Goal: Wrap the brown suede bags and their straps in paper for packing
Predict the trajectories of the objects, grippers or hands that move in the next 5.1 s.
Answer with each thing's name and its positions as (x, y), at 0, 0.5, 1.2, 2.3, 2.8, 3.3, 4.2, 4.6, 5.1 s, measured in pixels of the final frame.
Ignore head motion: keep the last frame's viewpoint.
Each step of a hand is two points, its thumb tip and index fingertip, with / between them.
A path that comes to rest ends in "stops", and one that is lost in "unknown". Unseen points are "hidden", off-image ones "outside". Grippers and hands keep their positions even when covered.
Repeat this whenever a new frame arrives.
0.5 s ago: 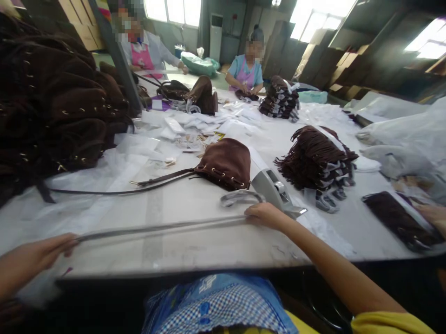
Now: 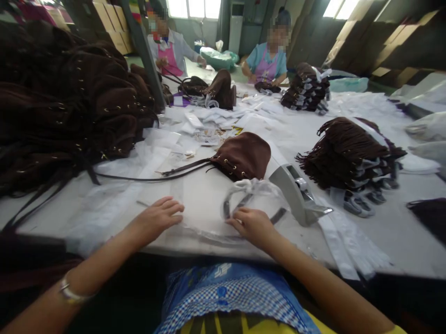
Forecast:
long translucent white paper sleeve: (233, 234) (252, 242) (262, 270) (258, 268) (259, 267) (258, 269) (244, 266) (253, 269) (257, 269)
left hand: (172, 218)/(178, 221) (183, 209)/(192, 210) (177, 216)/(186, 214) (188, 205)/(193, 200) (185, 202)/(187, 196) (184, 202)/(188, 200) (184, 202)/(185, 204) (191, 200)/(189, 199) (191, 199)/(190, 198)
right hand: (229, 220)/(235, 224) (247, 247)/(237, 242) (229, 233)/(222, 233) (208, 193)/(201, 186) (202, 205)/(197, 201) (200, 208)/(196, 210) (187, 204)/(188, 203) (191, 202)/(194, 201) (199, 205)/(200, 207)

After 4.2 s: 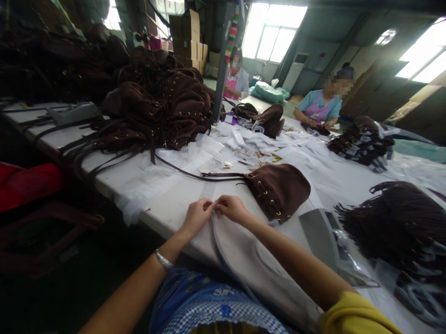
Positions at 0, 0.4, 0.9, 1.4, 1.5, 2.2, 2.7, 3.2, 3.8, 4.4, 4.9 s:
long translucent white paper sleeve: (254, 295) (265, 304) (267, 306) (266, 302) (267, 301) (263, 300) (265, 304) (261, 297) (224, 288) (204, 260) (214, 253)
left hand: (215, 205)/(214, 206) (219, 206)/(218, 204) (220, 204)/(219, 204) (221, 205)/(222, 206) (223, 204)/(224, 205) (225, 206)/(229, 206) (221, 204)/(225, 205) (227, 201)/(227, 201) (225, 202)/(224, 201) (227, 201)/(228, 200) (223, 203)/(226, 201)
right hand: (216, 207)/(217, 207) (222, 207)/(224, 207) (225, 213)/(225, 215) (227, 216)/(221, 216) (229, 216)/(224, 217) (229, 214)/(224, 214) (224, 214)/(221, 212) (221, 214)/(222, 212) (224, 214)/(224, 213) (232, 214)/(229, 214) (227, 216)/(223, 208)

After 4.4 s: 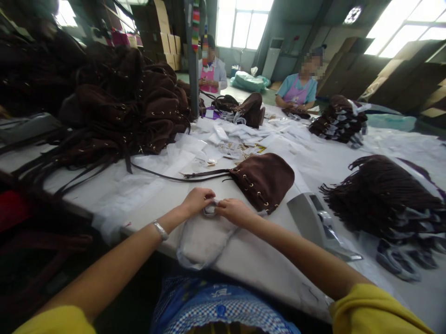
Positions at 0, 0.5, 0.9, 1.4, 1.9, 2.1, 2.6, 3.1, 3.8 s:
long translucent white paper sleeve: (195, 265) (204, 256) (206, 240) (208, 226) (210, 218) (213, 217) (215, 216) (216, 214) (216, 207)
left hand: (213, 200)/(215, 199) (209, 202)/(212, 200) (214, 203)/(212, 203) (212, 204)/(216, 200) (208, 205)/(215, 200) (214, 207)/(218, 200) (213, 207)/(214, 202) (211, 207)/(211, 204) (207, 208)/(211, 209)
right hand: (219, 212)/(217, 213) (214, 216)/(209, 208) (214, 219)/(216, 217) (220, 218)/(215, 218) (214, 221)/(207, 214) (221, 217)/(216, 218) (221, 219)/(214, 213) (222, 218)/(224, 220) (214, 216)/(216, 217)

